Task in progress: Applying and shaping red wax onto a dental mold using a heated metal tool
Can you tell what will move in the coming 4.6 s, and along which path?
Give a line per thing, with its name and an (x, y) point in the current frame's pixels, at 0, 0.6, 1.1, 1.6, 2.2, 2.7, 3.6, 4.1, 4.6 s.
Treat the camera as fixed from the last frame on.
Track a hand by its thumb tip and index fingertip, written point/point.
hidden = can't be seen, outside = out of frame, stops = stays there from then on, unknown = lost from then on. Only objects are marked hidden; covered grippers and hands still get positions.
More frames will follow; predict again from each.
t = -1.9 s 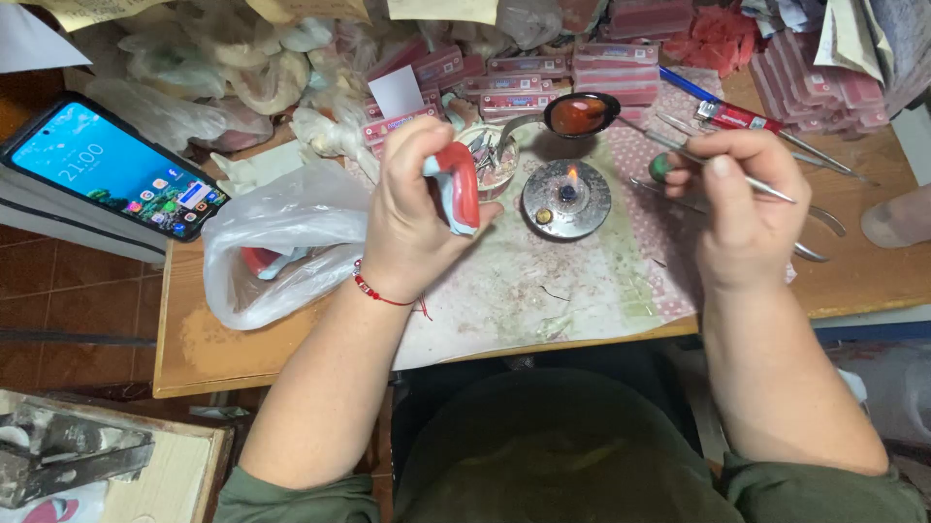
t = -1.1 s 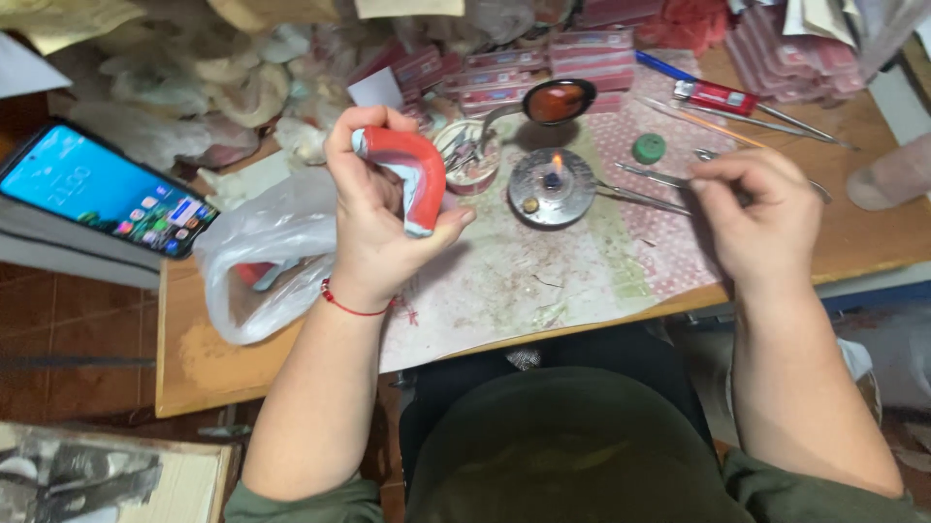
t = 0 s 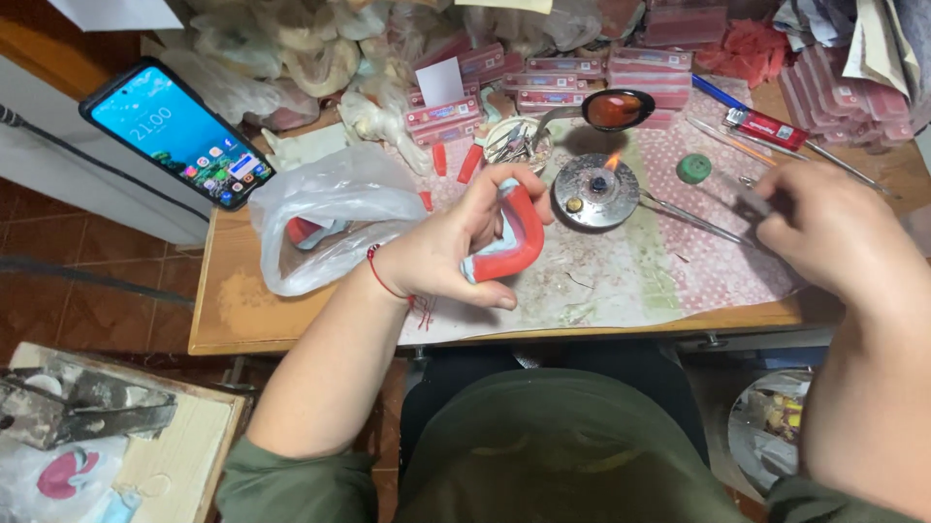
dental mold with red wax rim: (512, 235) (510, 250) (513, 254) (514, 254) (516, 255) (516, 254) (513, 254) (507, 243) (504, 236)
flat-handled metal scalpel: (752, 200) (565, 243) (543, 237) (537, 232) (533, 232) (532, 235) (527, 242) (634, 202) (614, 223)
left hand: (515, 305)/(537, 187) (519, 301)/(536, 203) (515, 296)/(536, 208) (513, 294)/(536, 207) (515, 293)/(534, 209) (514, 293)/(532, 207) (513, 293)/(532, 210) (502, 283)/(525, 206) (515, 278)/(518, 197)
right hand: (776, 230)/(762, 203) (572, 265)/(564, 234) (566, 261)/(543, 240) (566, 260)/(543, 241) (557, 255)/(537, 243) (555, 256)/(533, 245) (549, 263)/(527, 250) (660, 217)/(654, 187) (655, 85)/(708, 98)

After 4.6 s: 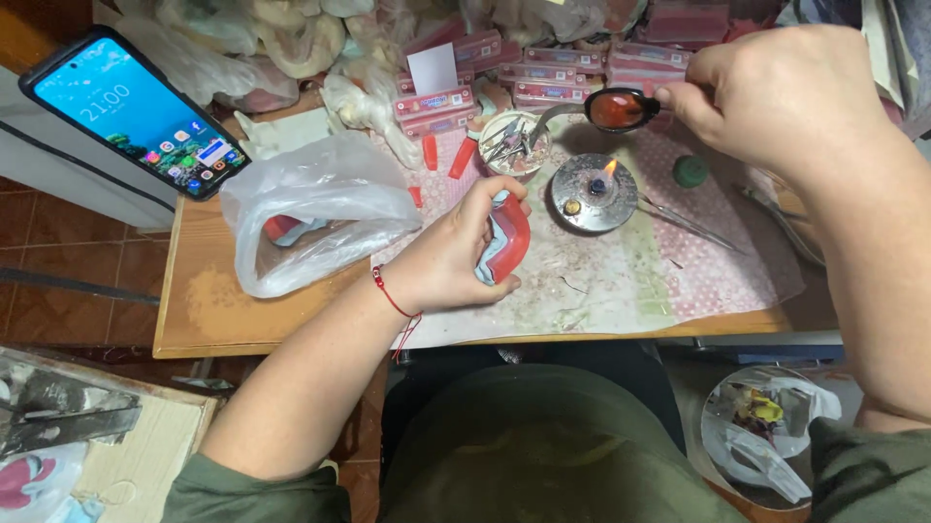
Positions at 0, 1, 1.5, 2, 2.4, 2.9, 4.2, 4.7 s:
dental mold with red wax rim: (505, 238) (517, 266) (507, 252) stops
flat-handled metal scalpel: (627, 229) (582, 273) (573, 257) (547, 242) (543, 239) (539, 240) (533, 249) (531, 255)
left hand: (516, 283)/(521, 197) (514, 327)/(539, 221) (525, 314)/(535, 194) (518, 292)/(529, 192) (514, 289)/(528, 200) (511, 287)/(526, 202) (504, 285)/(528, 202) (504, 287)/(530, 203)
right hand: (667, 81)/(722, 98) (550, 301)/(563, 259) (539, 280)/(569, 230) (559, 250)/(547, 248) (557, 247)/(542, 244) (554, 244)/(544, 249) (551, 256)/(548, 264) (548, 267)/(540, 267)

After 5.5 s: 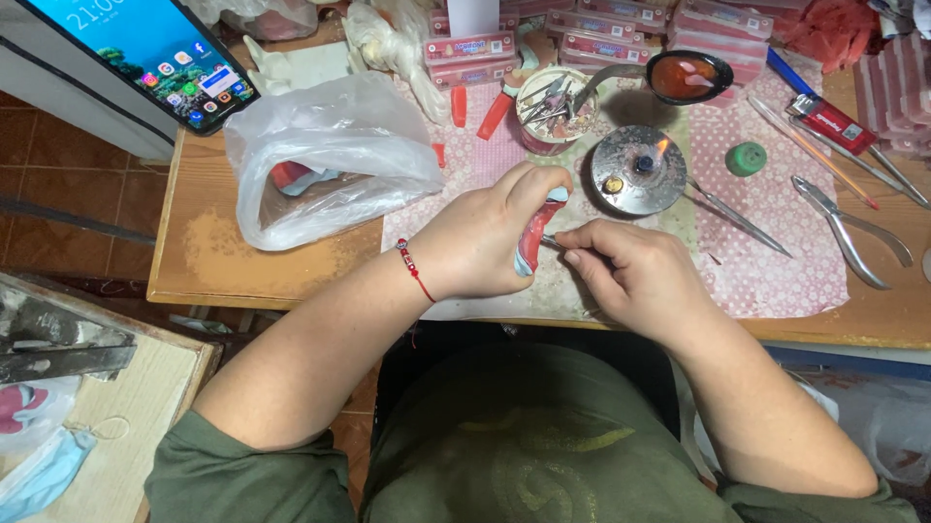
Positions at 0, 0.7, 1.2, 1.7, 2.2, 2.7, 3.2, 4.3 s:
dental mold with red wax rim: (537, 231) (539, 225) (540, 224) (539, 223) (539, 223) (539, 224) (538, 223) (457, 149)
flat-handled metal scalpel: (559, 243) (560, 251) (561, 256) (561, 259) (560, 258) (559, 257) (560, 258) (711, 275)
left hand: (519, 263)/(570, 178) (523, 258)/(566, 168) (527, 258)/(568, 165) (526, 256)/(569, 163) (528, 254)/(570, 162) (531, 260)/(570, 160) (533, 258)/(570, 159) (503, 216)/(460, 84)
right hand: (569, 253)/(563, 245) (569, 256)/(564, 253) (573, 258)/(564, 256) (573, 263)/(566, 260) (574, 264)/(569, 261) (574, 261)/(569, 260) (577, 262)/(575, 263) (531, 250)/(534, 224)

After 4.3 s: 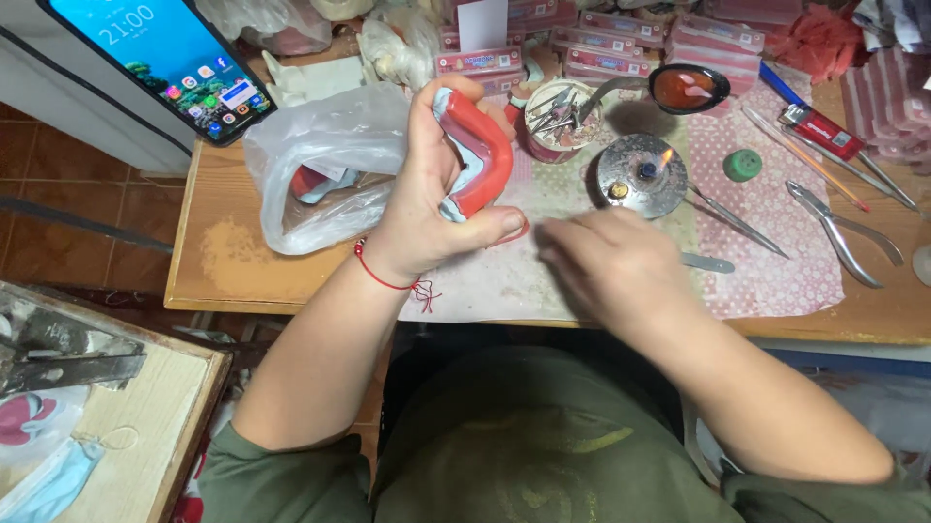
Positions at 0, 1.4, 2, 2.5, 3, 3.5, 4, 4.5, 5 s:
dental mold with red wax rim: (477, 153) (516, 174) (557, 245) (560, 238) (561, 248) (572, 252) (576, 248) (554, 228) (538, 204)
flat-handled metal scalpel: (695, 261) (695, 261) (695, 261) (695, 261) (695, 261) (695, 261) (695, 261) (671, 252) (658, 257)
left hand: (520, 215)/(479, 93) (521, 232)/(542, 119) (543, 286)/(534, 180) (546, 289)/(531, 174) (558, 299)/(557, 181) (569, 302)/(573, 185) (562, 301)/(566, 190) (549, 263)/(563, 175) (548, 230)/(540, 155)
right hand: (542, 249)/(544, 225) (889, 45)/(884, 23) (610, 258)/(610, 209) (606, 269)/(616, 231) (568, 302)/(574, 261) (574, 302)/(581, 277) (584, 313)/(619, 228) (701, 269)/(680, 241) (660, 261)/(638, 253)

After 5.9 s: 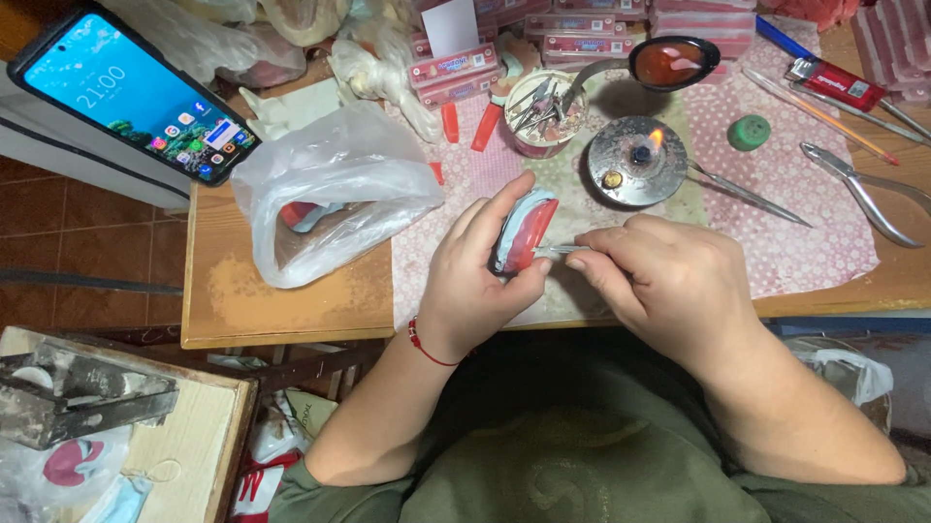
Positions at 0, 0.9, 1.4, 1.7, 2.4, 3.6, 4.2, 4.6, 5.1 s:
flat-handled metal scalpel: (570, 250) (555, 255) (556, 252) (559, 251) (561, 256) (742, 113) (563, 257) (563, 255) (566, 249)
left hand: (545, 262)/(530, 172) (528, 245)/(521, 176) (526, 243)/(530, 182) (535, 252)/(536, 189) (528, 248)/(536, 188) (532, 248)/(524, 190) (525, 255)/(528, 190) (525, 255)/(532, 199) (540, 249)/(535, 200)
right hand: (579, 250)/(586, 242) (570, 256)/(577, 245) (571, 250)/(580, 244) (575, 247)/(581, 242) (577, 254)/(579, 250) (762, 154)/(733, 107) (569, 263)/(602, 262) (568, 253)/(602, 265) (570, 246)/(608, 261)

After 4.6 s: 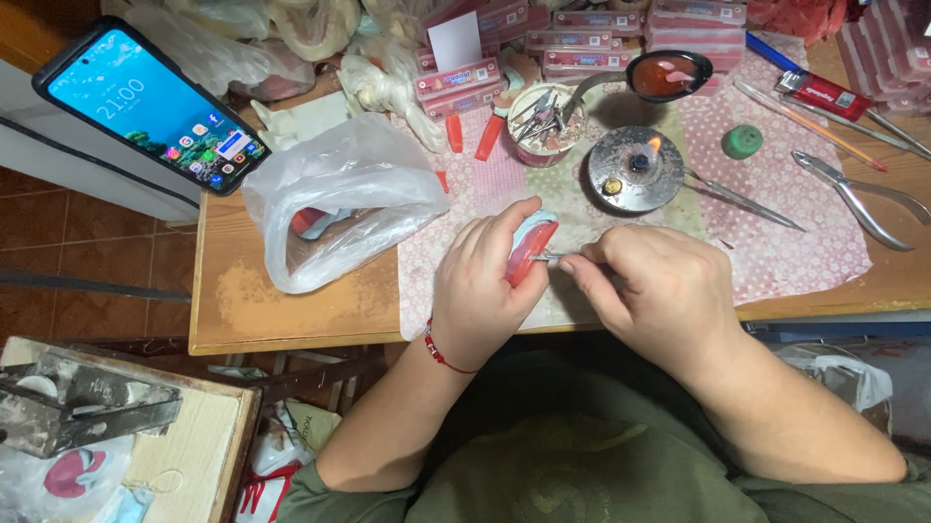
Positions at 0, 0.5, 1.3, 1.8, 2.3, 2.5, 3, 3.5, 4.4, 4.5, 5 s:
dental mold with red wax rim: (531, 247) (531, 247) (500, 232) (450, 228) (479, 231) (492, 231) (499, 240) (511, 249) stops
flat-handled metal scalpel: (564, 257) (567, 252) (650, 188) (526, 281) (718, 77) (721, 45) (581, 249) (554, 248) (567, 238) stops
left hand: (527, 260)/(533, 206) (541, 254)/(536, 207) (522, 249)/(505, 198) (471, 229)/(440, 173) (499, 236)/(481, 187) (512, 238)/(497, 191) (522, 242)/(500, 196) (525, 248)/(515, 206) (532, 250)/(521, 207) stops
right hand: (568, 258)/(602, 269) (570, 251)/(607, 265) (642, 203)/(663, 187) (530, 281)/(528, 273) (734, 79)/(730, 82) (723, 60)/(703, 54) (579, 256)/(601, 249) (563, 252)/(589, 259) (571, 238)/(599, 249) (573, 237)/(601, 248) (577, 234)/(604, 244)

